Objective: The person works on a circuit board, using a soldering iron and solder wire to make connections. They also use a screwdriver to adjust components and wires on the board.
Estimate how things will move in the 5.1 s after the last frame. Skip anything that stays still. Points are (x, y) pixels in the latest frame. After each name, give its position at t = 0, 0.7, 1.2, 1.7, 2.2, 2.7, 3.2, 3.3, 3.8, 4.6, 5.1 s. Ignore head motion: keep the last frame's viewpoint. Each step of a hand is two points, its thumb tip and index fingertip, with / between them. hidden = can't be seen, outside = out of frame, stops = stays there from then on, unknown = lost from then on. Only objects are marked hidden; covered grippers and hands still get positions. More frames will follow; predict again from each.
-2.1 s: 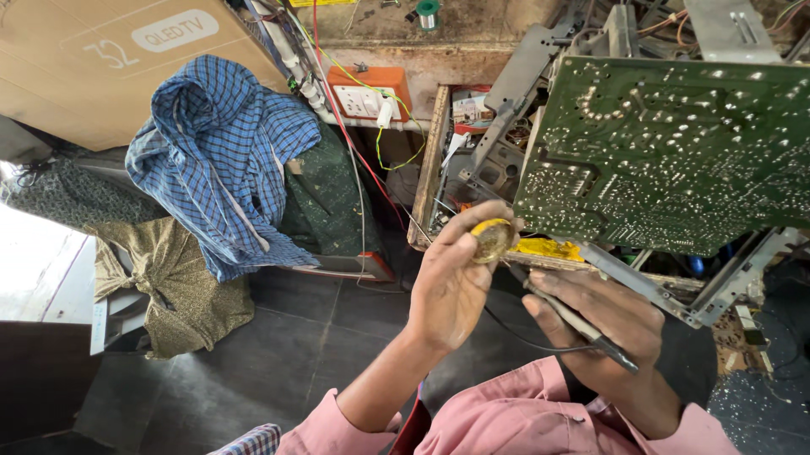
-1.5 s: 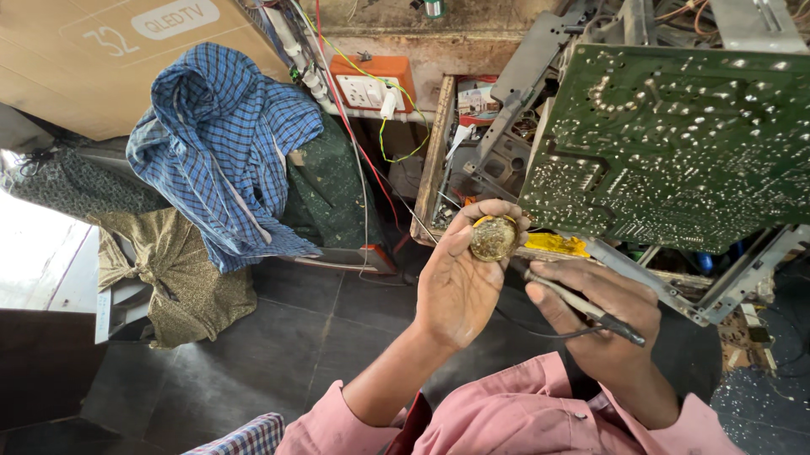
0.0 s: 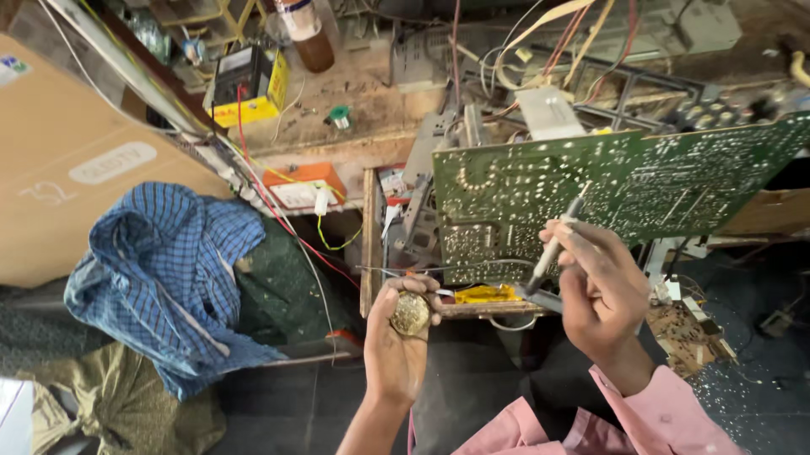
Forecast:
soldering iron: (552, 250) (543, 228) (544, 229) (545, 224) (541, 228) (544, 223) (545, 233) (551, 234) (553, 247) (545, 234) (547, 235)
small round yellow flux tin: (409, 313) (411, 315) (411, 315) (411, 315) (408, 315) (410, 314) (409, 314) (409, 314) (426, 300) (414, 300) (413, 301)
left hand: (391, 291)/(414, 291) (395, 292)/(418, 294) (394, 293)/(419, 295) (393, 294)/(418, 294) (391, 294)/(416, 293) (394, 294)/(418, 293) (393, 292)/(417, 294) (392, 289)/(416, 292) (450, 278)/(452, 280) (441, 282)/(438, 279) (440, 283)/(438, 279)
right hand: (567, 253)/(563, 227) (537, 243)/(536, 222) (539, 245)/(537, 224) (543, 242)/(541, 222) (538, 246)/(535, 224) (541, 242)/(538, 222) (546, 252)/(559, 225) (550, 254)/(566, 224) (551, 268)/(564, 239) (550, 245)/(553, 219) (551, 246)/(555, 220)

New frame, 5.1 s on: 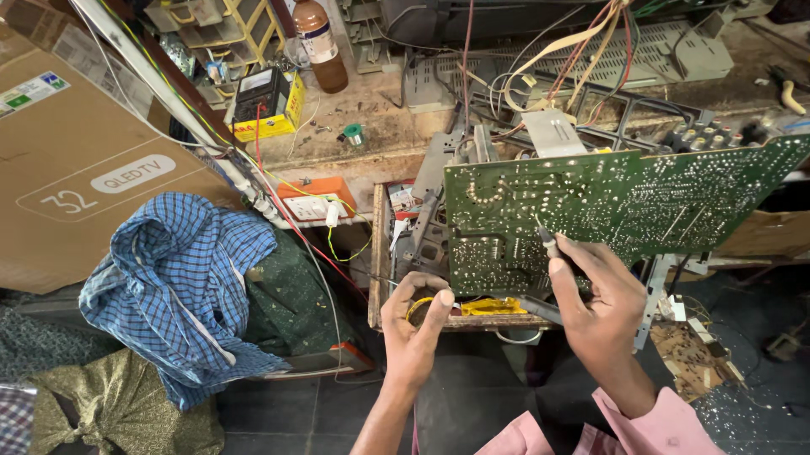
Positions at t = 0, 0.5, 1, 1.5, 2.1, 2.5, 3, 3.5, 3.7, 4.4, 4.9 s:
soldering iron: (553, 249) (533, 241) (531, 240) (532, 243) (530, 253) (529, 254) (528, 252) (521, 253) (526, 253) (514, 259) (480, 336)
piece of solder wire: (390, 282) (386, 279) (385, 277) (388, 278) (386, 279) (386, 278) (386, 279) (386, 278) (387, 279) (381, 289) (377, 296)
left hand: (449, 293)/(446, 290) (446, 290)/(440, 281) (449, 292)/(439, 268) (452, 294)/(444, 268) (452, 293)/(446, 270) (454, 294)/(447, 271) (453, 294)/(446, 272) (453, 294)/(446, 272) (454, 296)/(446, 272) (410, 286)/(438, 272) (412, 299)/(427, 280)
right hand: (557, 260)/(560, 235) (531, 253)/(535, 234) (530, 250)/(532, 235) (532, 253)/(535, 236) (537, 260)/(538, 239) (535, 262)/(535, 239) (532, 261)/(530, 244) (529, 263)/(525, 244) (531, 262)/(529, 243) (521, 271)/(521, 252) (489, 348)/(483, 329)

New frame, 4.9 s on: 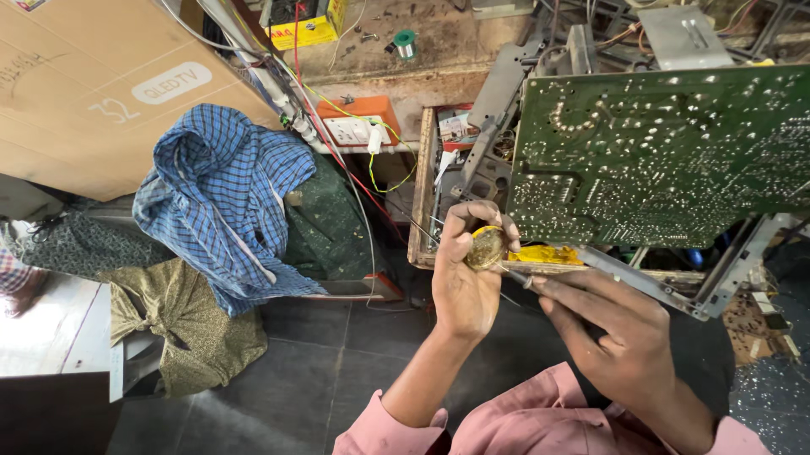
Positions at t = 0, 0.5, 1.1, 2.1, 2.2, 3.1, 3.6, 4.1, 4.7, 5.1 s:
soldering iron: (538, 286) (528, 286) (532, 293) (656, 156) (655, 155) (657, 155) (657, 154) (656, 156) (642, 166) (645, 166)
piece of solder wire: (427, 233) (425, 232) (426, 233) (436, 208) (438, 208) stops
left hand: (467, 239)/(485, 220) (472, 243)/(492, 224) (469, 244)/(490, 225) (464, 218)/(482, 188) (467, 218)/(488, 186) (474, 218)/(498, 190) (476, 219)/(499, 190) (472, 219)/(497, 191) (473, 220)/(500, 196) (474, 220)/(500, 198)
right hand: (546, 300)/(543, 279) (535, 303)/(534, 283) (542, 303)/(535, 284) (647, 170)/(667, 149) (646, 168)/(666, 146) (650, 168)/(669, 143) (650, 168)/(666, 142) (654, 167)/(671, 141) (640, 183)/(655, 159) (645, 181)/(657, 160)

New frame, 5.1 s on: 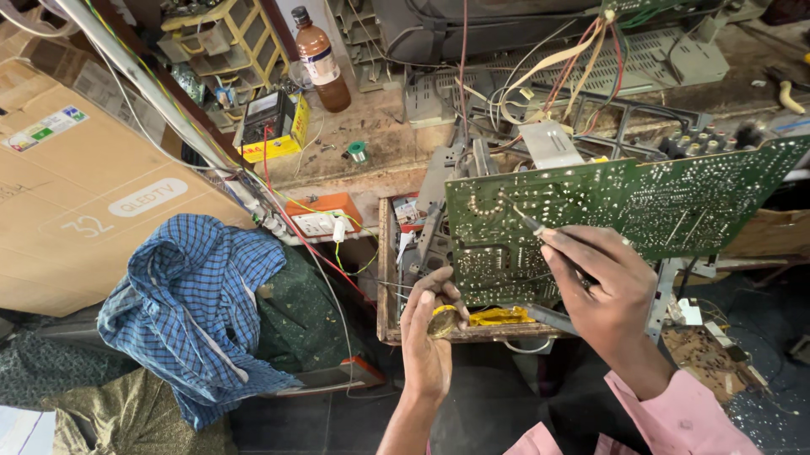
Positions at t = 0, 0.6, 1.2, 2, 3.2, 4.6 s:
soldering iron: (545, 236) (544, 236) (559, 240) (551, 239) (549, 237) (569, 224)
right hand: (549, 247)/(551, 231) (546, 248)/(548, 227) (568, 250)/(569, 229) (554, 252)/(557, 235) (549, 249)/(551, 231) (581, 232)/(574, 220)

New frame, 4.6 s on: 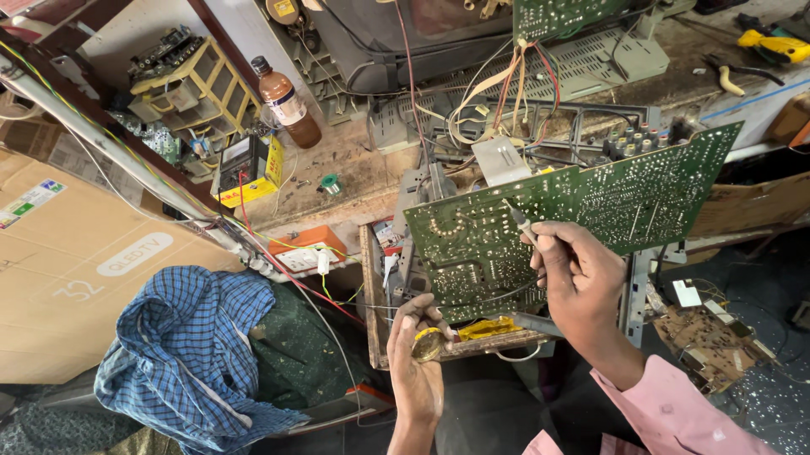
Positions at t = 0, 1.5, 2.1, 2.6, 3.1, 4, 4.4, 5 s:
soldering iron: (530, 233) (557, 259) (558, 244) (562, 246) (562, 258) (547, 251) (554, 257) (570, 255)
right hand: (542, 239)/(535, 228) (560, 276)/(569, 269) (560, 258)/(565, 249) (557, 260)/(578, 252) (570, 268)/(581, 260) (553, 261)/(560, 256) (561, 272)/(567, 265) (575, 269)/(583, 258)

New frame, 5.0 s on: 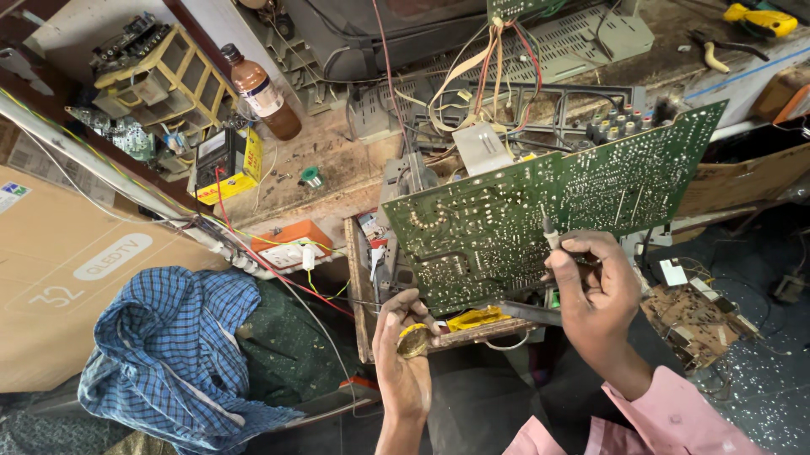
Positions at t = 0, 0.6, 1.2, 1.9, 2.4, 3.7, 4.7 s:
soldering iron: (554, 241) (545, 235) (542, 233) (543, 234) (550, 229) (519, 238) (502, 239)
right hand: (559, 256)/(567, 245) (550, 250)/(555, 240) (550, 246)/(553, 239) (549, 248)/(552, 240) (548, 243)/(561, 236) (523, 253)/(536, 241) (516, 251)/(520, 243)

